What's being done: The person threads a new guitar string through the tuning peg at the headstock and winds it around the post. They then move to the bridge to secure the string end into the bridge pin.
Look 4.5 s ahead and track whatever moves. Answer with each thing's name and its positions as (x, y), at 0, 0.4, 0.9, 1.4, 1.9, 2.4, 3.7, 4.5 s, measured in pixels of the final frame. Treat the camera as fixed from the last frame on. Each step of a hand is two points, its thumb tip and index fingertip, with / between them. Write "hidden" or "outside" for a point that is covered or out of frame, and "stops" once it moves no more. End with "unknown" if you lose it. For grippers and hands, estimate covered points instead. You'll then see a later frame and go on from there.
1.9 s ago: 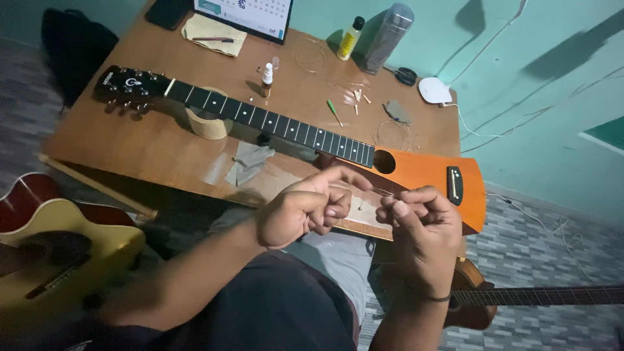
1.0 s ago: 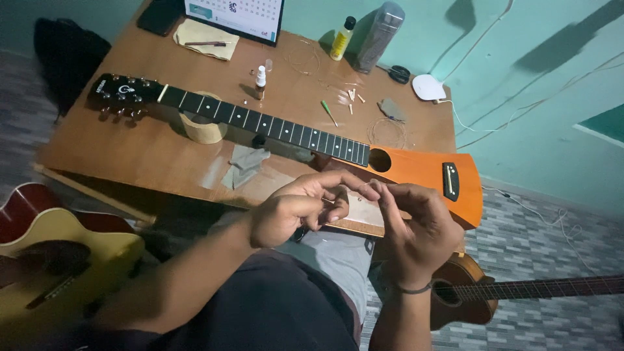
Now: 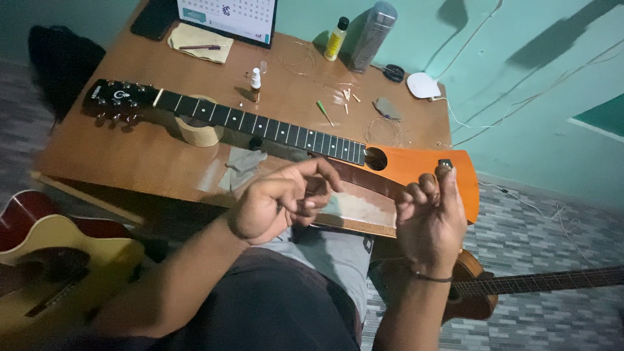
thin metal guitar string: (375, 164) (365, 169) (358, 172) (359, 175) (363, 175) (358, 176) (349, 174) (331, 179)
left hand: (293, 210)/(345, 182) (302, 215)/(325, 193) (304, 212)/(317, 181) (300, 218)/(314, 188) (296, 208)/(309, 176) (289, 194)/(293, 169) (280, 208)/(288, 168) (258, 178)/(258, 152)
right hand: (449, 173)/(444, 174) (394, 177)/(391, 180) (373, 202)/(361, 204) (407, 179)/(377, 172) (433, 191)/(406, 182) (411, 203)/(391, 221) (396, 191)/(410, 181) (384, 222)/(392, 207)

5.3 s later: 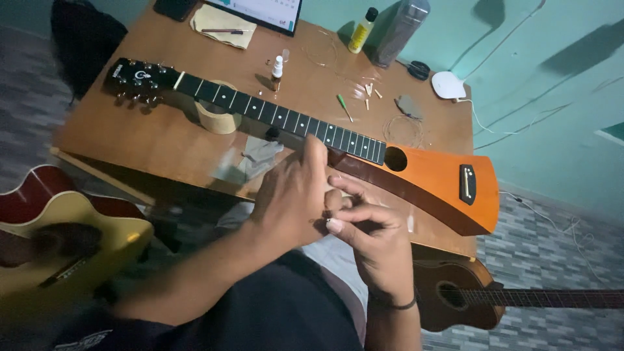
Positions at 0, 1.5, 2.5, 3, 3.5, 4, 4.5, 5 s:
thin metal guitar string: (330, 214) (366, 210) (361, 190) (376, 189) (398, 203) (395, 219) (400, 210) (390, 200)
left hand: (326, 191)/(320, 168) (324, 238)/(338, 235) (296, 218)/(347, 201) (325, 209)/(372, 196) (330, 222)/(350, 206) (349, 248)/(365, 232) (377, 226)/(401, 211) (347, 221)/(395, 186)
right hand: (328, 224)/(331, 218) (365, 205)/(366, 197) (373, 188)/(384, 186) (382, 200)/(386, 195) (438, 209)/(444, 202) (397, 214)/(404, 218) (404, 208)/(422, 221) (385, 217)/(390, 193)

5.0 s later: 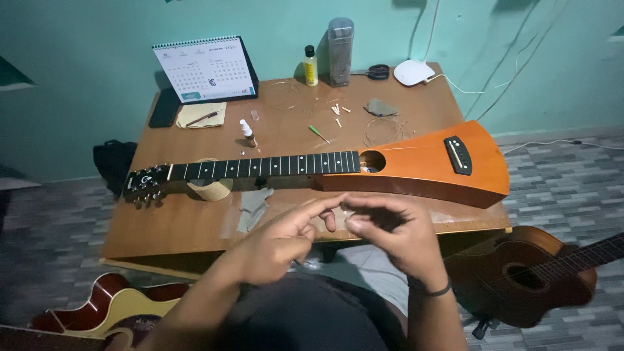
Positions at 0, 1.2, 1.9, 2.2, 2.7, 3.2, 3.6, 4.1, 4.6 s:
left hand: (308, 242)/(344, 195) (305, 254)/(343, 209) (291, 253)/(328, 213) (278, 246)/(295, 219) (295, 258)/(343, 216) (294, 250)/(329, 186) (294, 253)/(333, 188) (284, 241)/(319, 198) (295, 254)/(338, 189)
right hand: (348, 226)/(348, 202) (352, 198)/(370, 210) (370, 198)/(368, 180) (377, 204)/(379, 193) (352, 213)/(348, 203) (349, 211)/(349, 197) (349, 203)/(347, 203) (346, 209)/(358, 207) (346, 209)/(360, 212)

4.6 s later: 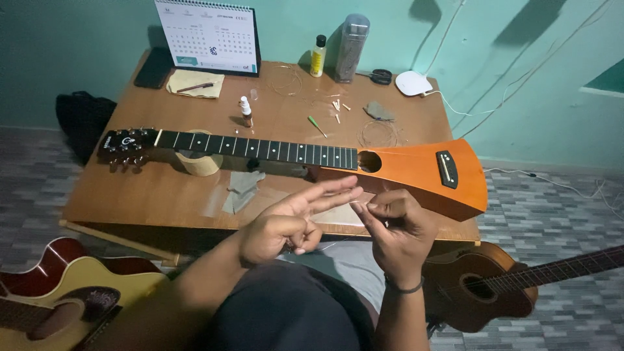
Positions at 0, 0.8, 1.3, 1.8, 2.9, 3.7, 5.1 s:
thin metal guitar string: (355, 204) (354, 198) (346, 202) (332, 203) (338, 207) (336, 204) (328, 210)
left hand: (303, 242)/(350, 183) (296, 234)/(334, 179) (289, 222)/(325, 196) (291, 188)/(295, 187) (316, 211)/(340, 215) (319, 217)/(323, 209) (305, 190)/(312, 195)
right hand: (355, 205)/(369, 210) (378, 191)/(364, 189) (361, 206)/(359, 208) (362, 207)/(360, 218) (350, 195)/(345, 202) (360, 193)/(356, 194) (346, 211)/(349, 220)

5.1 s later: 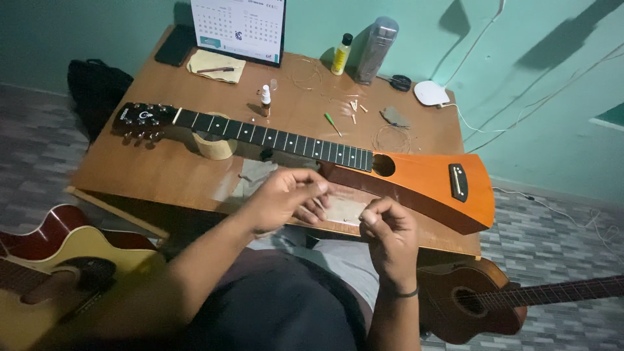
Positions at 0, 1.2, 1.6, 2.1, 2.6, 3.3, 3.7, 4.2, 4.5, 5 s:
left hand: (324, 185)/(330, 191) (336, 209)/(302, 219) (337, 204)/(302, 221) (331, 188)/(329, 218) (336, 199)/(336, 205) (339, 235)/(343, 222) (334, 221)/(338, 213) (339, 214)/(341, 204) (336, 203)/(339, 199) (321, 197)/(306, 191)
right hand: (364, 210)/(365, 219) (346, 198)/(344, 206) (347, 200)/(346, 208) (367, 207)/(366, 215) (369, 208)/(367, 214) (364, 200)/(360, 206) (359, 198)/(355, 204) (353, 196)/(350, 201) (354, 204)/(350, 207) (352, 215)/(353, 223)

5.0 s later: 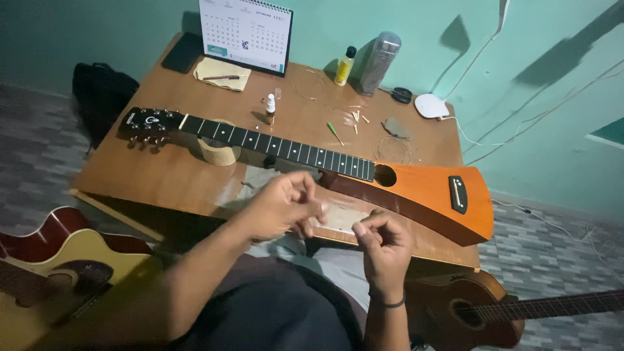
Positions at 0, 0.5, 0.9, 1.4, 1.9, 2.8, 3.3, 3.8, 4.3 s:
thin metal guitar string: (341, 220) (341, 227) (337, 227) (336, 211) (342, 196) (373, 105) (370, 123) (368, 143) (368, 143)
left hand: (326, 207)/(311, 200) (337, 234)/(326, 230) (330, 242)/(332, 248) (319, 206)/(333, 206) (324, 188)/(325, 171) (191, 146)/(189, 143) (190, 110)/(187, 113) (194, 115)/(188, 117) (186, 127)/(195, 126)
right hand: (356, 226)/(357, 233) (355, 222)/(355, 231) (346, 217)/(347, 223) (348, 208)/(344, 212) (360, 197)/(358, 200) (375, 94)/(374, 96) (213, 125)/(219, 121) (217, 126)/(227, 120) (218, 130)/(225, 119)

